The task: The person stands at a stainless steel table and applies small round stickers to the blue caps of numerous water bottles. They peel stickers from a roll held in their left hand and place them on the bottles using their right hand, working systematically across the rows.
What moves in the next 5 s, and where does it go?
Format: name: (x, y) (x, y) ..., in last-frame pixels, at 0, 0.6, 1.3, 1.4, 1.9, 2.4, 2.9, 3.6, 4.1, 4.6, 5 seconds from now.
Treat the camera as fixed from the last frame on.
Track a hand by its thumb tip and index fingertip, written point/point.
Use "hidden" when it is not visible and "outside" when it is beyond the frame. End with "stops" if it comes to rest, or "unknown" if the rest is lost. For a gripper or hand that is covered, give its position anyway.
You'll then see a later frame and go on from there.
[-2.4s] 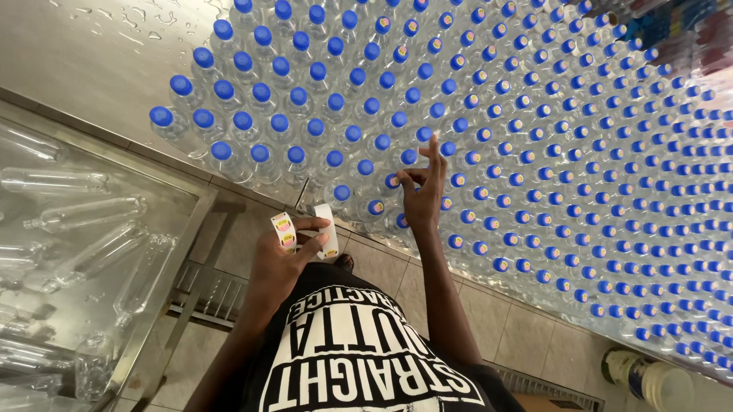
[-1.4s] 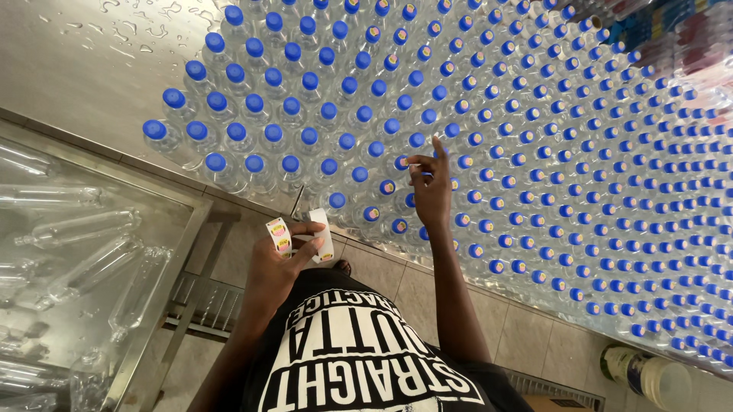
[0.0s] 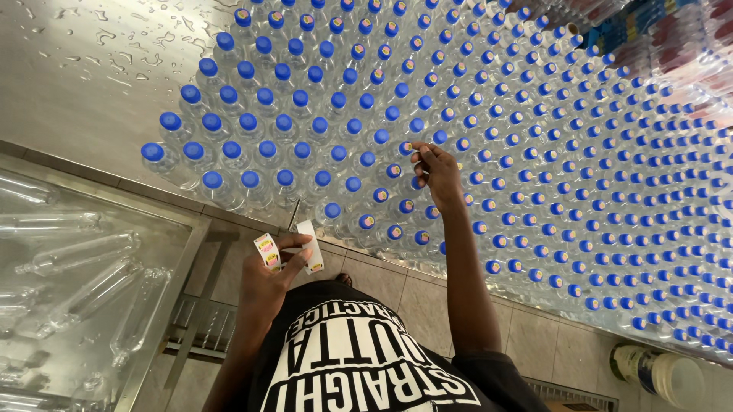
white strip of round stickers: (269, 252) (272, 248) (269, 241) (269, 239) (288, 241) (306, 242) (325, 247) (317, 241) (326, 239) (328, 249) (329, 251)
left hand: (310, 252)/(308, 238) (312, 250)/(310, 237) (308, 239)/(309, 230) (306, 231)/(307, 222) (331, 247)/(328, 222) (349, 249)/(345, 240) (357, 252)/(358, 246) (350, 245)/(353, 238) (361, 248)/(361, 223) (369, 256)/(370, 238) (369, 255)/(373, 242)
right hand: (424, 148)/(413, 145) (421, 148)/(426, 139) (416, 145)/(409, 147) (385, 186)/(380, 184) (338, 252)/(339, 238) (355, 252)/(352, 249) (364, 256)/(366, 256) (379, 268)/(386, 267) (374, 260)/(388, 246) (379, 257)/(388, 242) (379, 256)/(390, 237)

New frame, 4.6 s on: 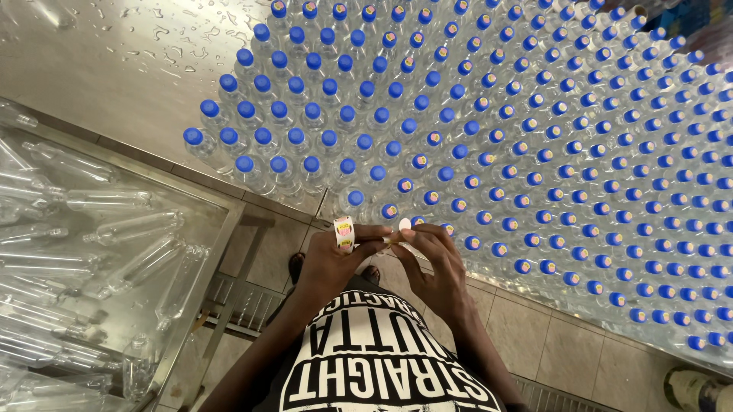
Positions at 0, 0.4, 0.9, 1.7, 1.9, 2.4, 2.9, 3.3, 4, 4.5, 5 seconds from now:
left hand: (386, 243)/(388, 225) (385, 242)/(389, 229) (388, 238)/(392, 229) (385, 237)/(386, 215) (382, 233)/(380, 210) (372, 220)/(379, 207) (389, 252)/(394, 233) (393, 253)/(392, 243) (397, 237)/(395, 232) (396, 237)/(395, 227) (397, 238)/(397, 223)
right hand: (394, 245)/(403, 229) (394, 243)/(404, 224) (394, 239)/(399, 224) (408, 249)/(424, 238) (407, 249)/(436, 212) (395, 258)/(447, 233) (402, 248)/(462, 230) (405, 250)/(454, 234) (401, 254)/(437, 254) (404, 262)/(451, 259) (407, 265)/(450, 240)

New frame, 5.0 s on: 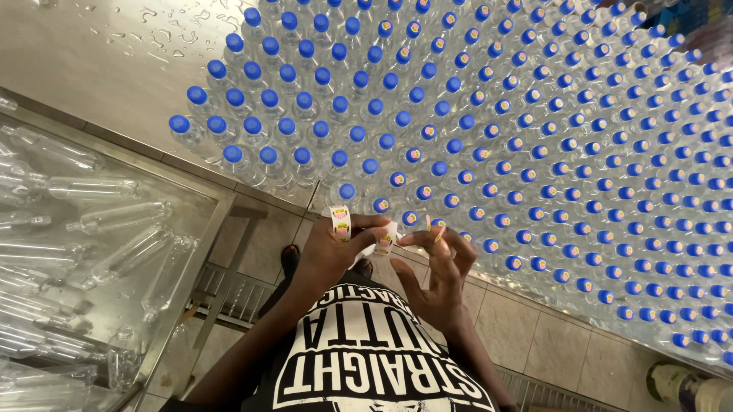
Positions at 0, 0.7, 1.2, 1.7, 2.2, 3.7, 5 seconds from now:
white strip of round stickers: (341, 223) (349, 231) (357, 235) (355, 238) (337, 238) (339, 239) (330, 242)
left hand: (387, 233)/(387, 217) (389, 240)/(392, 227) (391, 244)/(397, 234) (394, 257)/(392, 242) (378, 249)/(380, 237) (376, 250)/(378, 238) (367, 252)/(370, 243)
right hand: (396, 261)/(440, 236) (399, 248)/(436, 232) (404, 245)/(434, 230) (401, 258)/(422, 252) (451, 171)/(492, 139) (444, 161)/(473, 132) (464, 145)/(502, 117)

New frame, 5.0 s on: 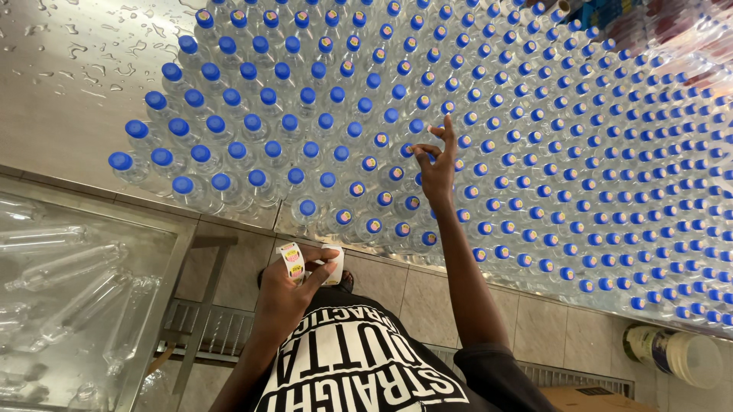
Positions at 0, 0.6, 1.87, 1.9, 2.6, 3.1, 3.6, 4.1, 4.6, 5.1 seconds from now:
right hand: (417, 148)/(447, 118) (410, 149)/(423, 120) (430, 128)/(447, 106) (430, 128)/(447, 106) (434, 134)/(443, 106) (426, 126)/(445, 102) (427, 125)/(445, 103) (427, 124)/(447, 103) (421, 127)/(438, 102) (421, 116)/(437, 96)

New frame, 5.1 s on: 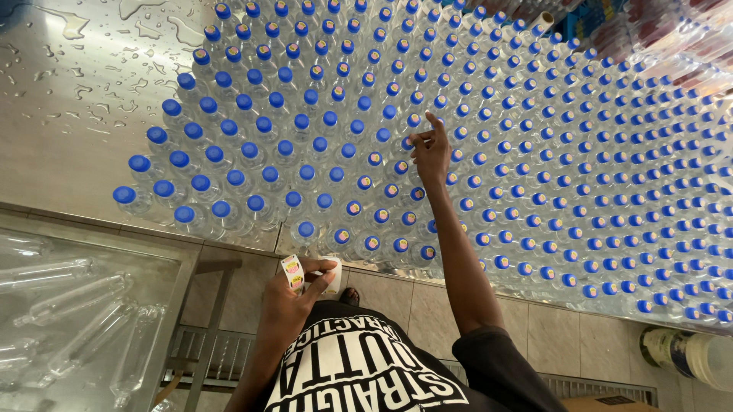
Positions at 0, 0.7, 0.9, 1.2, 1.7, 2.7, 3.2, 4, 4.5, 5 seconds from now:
white strip of round stickers: (294, 272) (285, 281) (281, 282) (268, 286) (270, 280) (268, 280) (260, 268) (268, 276) (253, 271) (317, 277)
left hand: (330, 275)/(333, 267) (323, 283)/(325, 274) (320, 284)/(322, 276) (307, 286)/(309, 275) (309, 280)/(310, 269) (307, 279)/(309, 270) (293, 255)/(299, 235) (309, 278)/(312, 264) (291, 285)/(299, 279) (346, 294)/(353, 288)
right hand: (413, 134)/(427, 113) (416, 123)/(410, 119) (405, 115)/(394, 112) (404, 109)/(393, 106) (404, 111)/(393, 109) (396, 104)/(391, 112) (326, 271)/(329, 246) (317, 287)/(316, 277) (298, 288)/(301, 286) (356, 296)/(359, 297)

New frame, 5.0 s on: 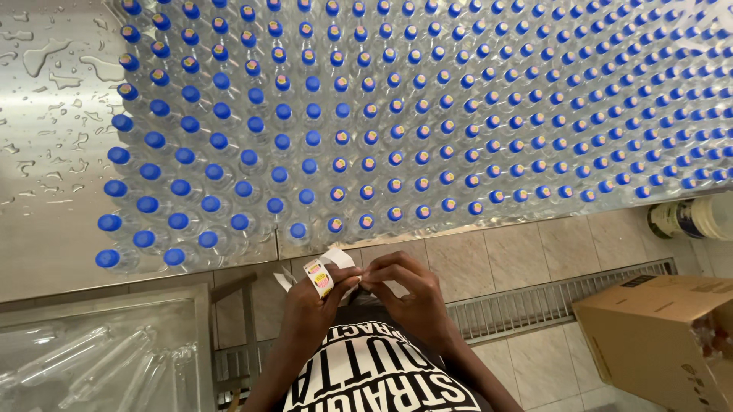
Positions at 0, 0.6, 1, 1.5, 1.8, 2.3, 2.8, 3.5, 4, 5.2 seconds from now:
white strip of round stickers: (321, 276) (374, 267) (365, 265) (321, 281) (298, 284) (291, 296) (303, 296) (291, 288) (304, 288) (306, 287)
left hand: (354, 281)/(360, 272) (400, 259)/(408, 244) (406, 253)/(397, 237) (372, 287)/(355, 247) (347, 290)/(343, 263) (339, 286)/(338, 273) (345, 286)/(344, 273) (339, 278)/(336, 261) (351, 287)/(346, 262) (356, 284)/(351, 266)
right hand: (364, 281)/(367, 281) (442, 271)/(450, 269) (429, 284)/(439, 268) (386, 276)/(409, 245) (359, 286)/(385, 249) (342, 287)/(353, 270) (353, 283)/(352, 281) (358, 299)/(382, 274) (365, 286)/(402, 250) (365, 279)/(386, 256)

